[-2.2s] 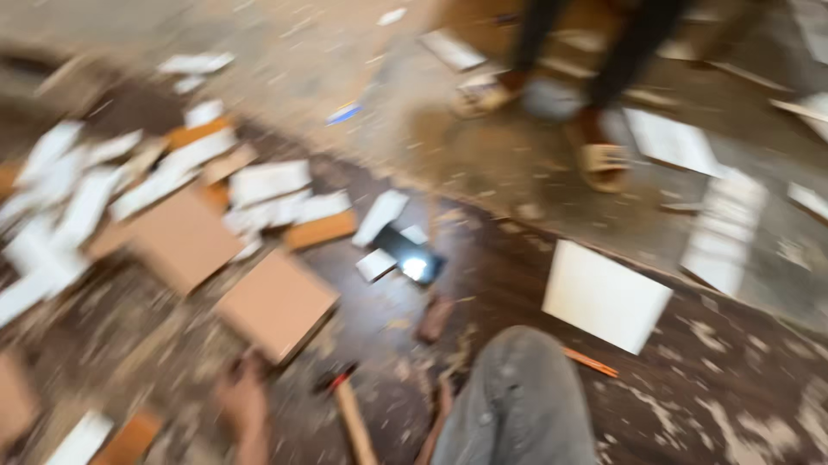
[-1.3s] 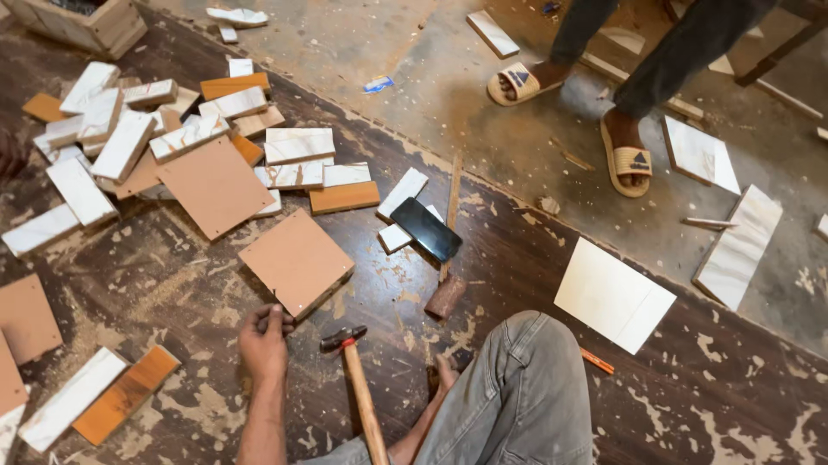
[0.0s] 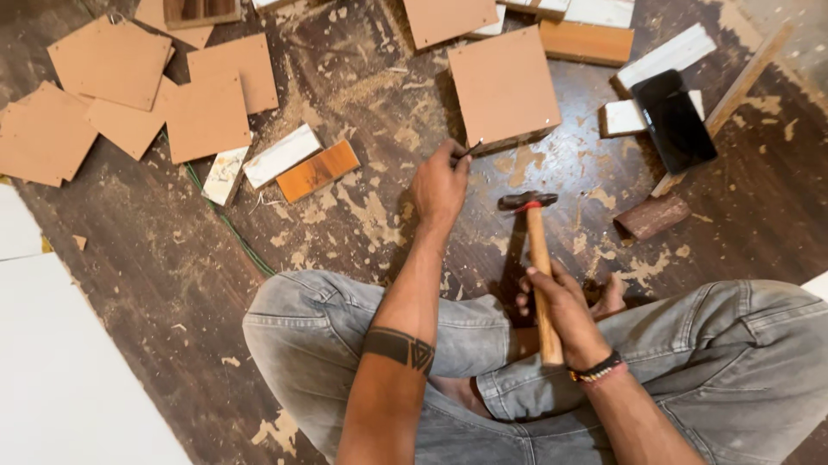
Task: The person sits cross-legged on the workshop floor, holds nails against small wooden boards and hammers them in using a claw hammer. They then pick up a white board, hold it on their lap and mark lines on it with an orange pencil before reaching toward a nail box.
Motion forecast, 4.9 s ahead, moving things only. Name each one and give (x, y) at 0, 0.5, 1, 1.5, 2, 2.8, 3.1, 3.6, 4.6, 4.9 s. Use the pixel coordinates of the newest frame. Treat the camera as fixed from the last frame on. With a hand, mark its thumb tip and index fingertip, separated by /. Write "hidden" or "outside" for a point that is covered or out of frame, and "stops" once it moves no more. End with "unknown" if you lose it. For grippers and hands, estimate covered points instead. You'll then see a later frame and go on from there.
wooden-handled hammer: (541, 271) (547, 263) (536, 193) (583, 171) (533, 217) (553, 216) (552, 214) (635, 196) (565, 215) (568, 209)
tan square board: (505, 85) (505, 85) (505, 85) (498, 86) (491, 100) (498, 95) (498, 99) (501, 110) (501, 109) (502, 97)
right hand: (533, 272)/(526, 270) (538, 287)/(533, 279) (537, 238)/(554, 217) (577, 190)/(568, 189) (533, 245)/(525, 242) (546, 239)/(537, 233) (546, 239)/(537, 232) (581, 249)/(606, 219) (551, 235)/(549, 236) (553, 233)/(550, 231)

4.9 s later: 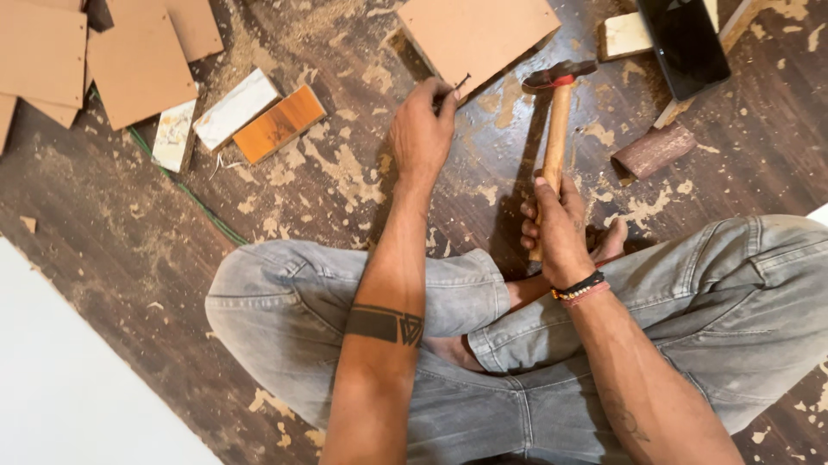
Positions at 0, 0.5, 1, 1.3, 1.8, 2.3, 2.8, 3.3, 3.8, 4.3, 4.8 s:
wooden-handled hammer: (554, 155) (555, 132) (537, 159) (719, 186) (541, 132) (775, 138) (529, 90) (565, 114) (555, 115) (544, 95) (488, 144)
dark metal nail: (462, 83) (438, 67) (402, 56) (391, 58) (389, 52) (397, 47) (406, 48) (459, 70) (525, 97) (608, 131) (481, 79)
tan square board: (479, 28) (451, 32) (431, 52) (431, 54) (416, 29) (419, 19) (415, 21) (482, 106) hidden hidden hidden
left hand: (454, 99)/(451, 98) (432, 83)/(430, 86) (400, 67)/(398, 70) (391, 70)/(390, 75) (388, 61)/(392, 65) (397, 56)/(397, 61) (406, 59)/(408, 62) (455, 111)/(446, 98) (448, 34)/(453, 27) (587, 146)/(586, 128) (482, 100)/(480, 93)
right hand: (539, 181)/(537, 179) (549, 153)/(538, 163) (529, 195)/(525, 190) (609, 208)/(626, 166) (534, 175)/(536, 174) (662, 161)/(667, 125) (527, 153)/(530, 144) (547, 150)/(545, 157) (541, 149)/(534, 156) (506, 152)/(500, 164) (486, 174)/(481, 178)

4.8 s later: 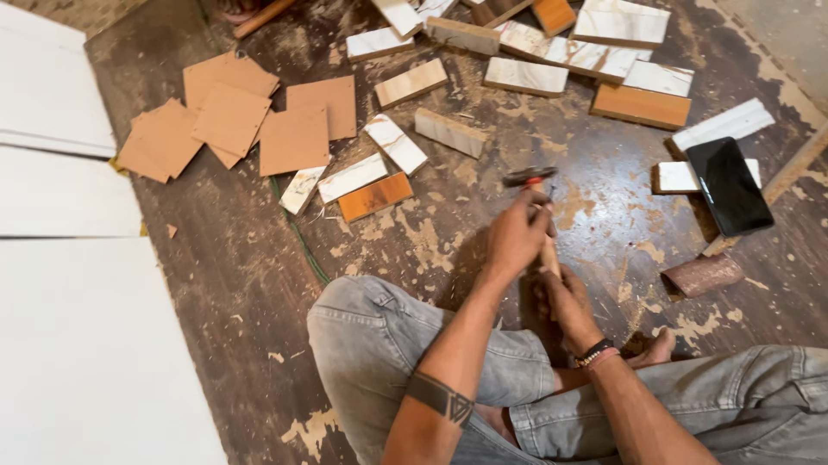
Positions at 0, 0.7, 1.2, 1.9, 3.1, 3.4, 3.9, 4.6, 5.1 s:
wooden-handled hammer: (547, 245) (579, 232) (569, 243) (547, 249) stops
dark metal nail: (550, 194) (512, 213) (522, 222) hidden hidden hidden hidden hidden hidden
left hand: (549, 209)/(547, 204) (519, 217)/(514, 205) (534, 228)/(525, 225) (404, 117)/(401, 122) (437, 144)/(427, 144) (448, 174)/(429, 168) (448, 201)/(450, 194) (471, 189)/(478, 183) (489, 198)/(499, 196)
right hand: (543, 270)/(537, 273) (566, 275)/(578, 253) (555, 279)/(564, 264) (541, 290)/(552, 270) (542, 289)/(561, 266) (542, 285)/(554, 266) (543, 284)/(556, 267) (543, 291)/(552, 273) (549, 286)/(560, 267)

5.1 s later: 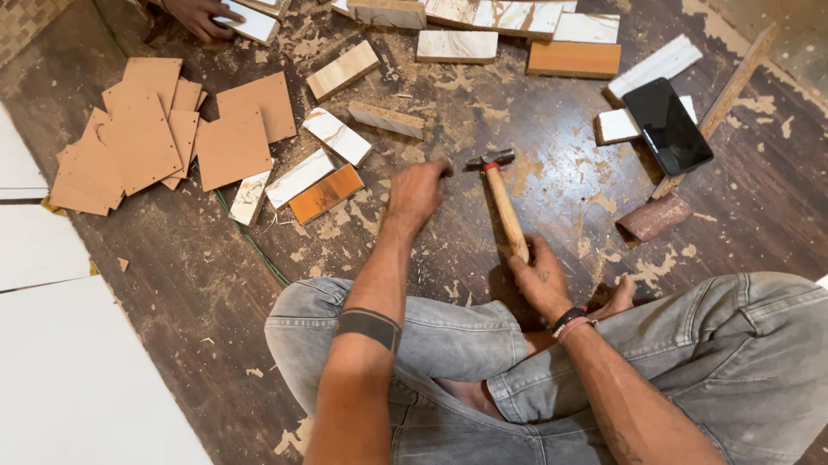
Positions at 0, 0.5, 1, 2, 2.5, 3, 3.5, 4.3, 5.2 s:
wooden-handled hammer: (506, 216) (514, 211) (509, 208) (505, 160) stops
dark metal nail: hidden (459, 188) (458, 199) (456, 219) (454, 217) (439, 229) hidden hidden (463, 218)
white board with red line: hidden hidden outside outside outside outside outside (508, 226) (546, 266)
orange pencil-like tool: hidden hidden outside outside outside outside outside hidden (600, 222)
left hand: (440, 176)/(450, 172) (457, 180)/(460, 170) (414, 266)/(408, 259) (465, 212)/(450, 212) (456, 217)/(441, 213) (453, 239)/(442, 239) (497, 235)/(490, 228) (450, 183)/(452, 177) (512, 215)/(510, 213)
right hand: (512, 253)/(521, 233) (513, 249)/(512, 236) (501, 250)/(512, 233) outside outside outside outside (593, 220)/(576, 217) (589, 226)/(593, 198)

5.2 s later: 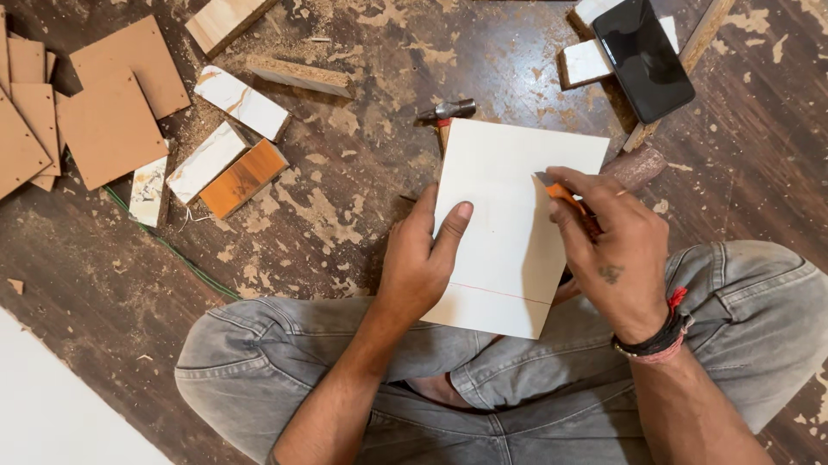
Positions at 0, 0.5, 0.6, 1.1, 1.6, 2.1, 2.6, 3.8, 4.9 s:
white board with red line: (511, 226) (515, 229) (510, 230) (512, 228) (520, 228) (530, 228) (523, 229) (532, 226) (532, 231)
orange pencil-like tool: (569, 203) (570, 215) (566, 222) (554, 232) (565, 216) (579, 278) (559, 308) (571, 223) (576, 223)
left hand: (464, 205)/(463, 196) (474, 214)/(467, 205) (469, 212)/(464, 208) (465, 210)/(464, 202) (472, 213)/(472, 205) (479, 215)/(476, 208) (473, 221)/(475, 212) (478, 222)/(479, 210) (480, 227)/(483, 213)
right hand: (556, 207)/(560, 173) (552, 211)/(547, 182) (550, 219)/(544, 192) (553, 235)/(546, 211) (564, 220)/(566, 199) (556, 224)/(563, 198) (533, 248)/(536, 231) (566, 227)/(564, 204) (577, 224)/(569, 209)

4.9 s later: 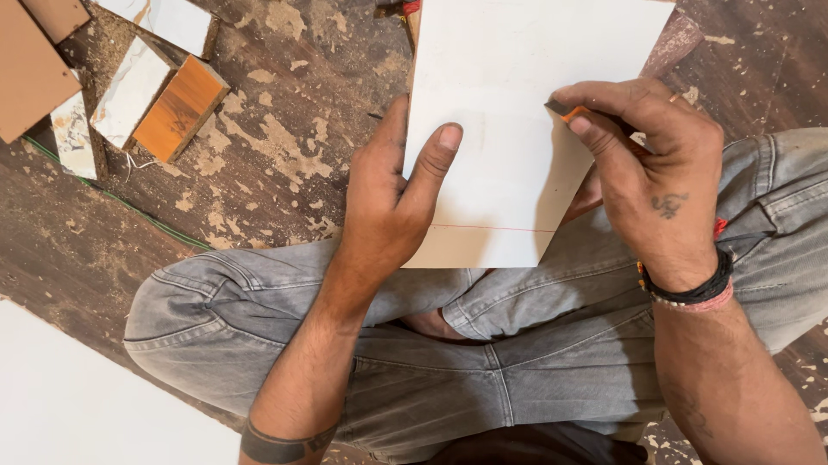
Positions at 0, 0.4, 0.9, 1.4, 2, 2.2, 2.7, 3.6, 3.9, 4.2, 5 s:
orange pencil-like tool: (578, 115) (576, 116) (574, 118) (580, 115) (578, 114) (572, 122) (578, 112) (572, 117) (578, 110) (574, 107) (630, 113)
right hand: (580, 116)/(570, 95) (578, 117)/(571, 98) (579, 115)/(560, 104) (581, 114)/(573, 94) (594, 104)/(569, 102) (589, 105)/(564, 100) (588, 103)/(573, 96) (590, 107)/(567, 105) (592, 101)/(577, 99) (601, 111)/(578, 103) (597, 109)/(572, 114)

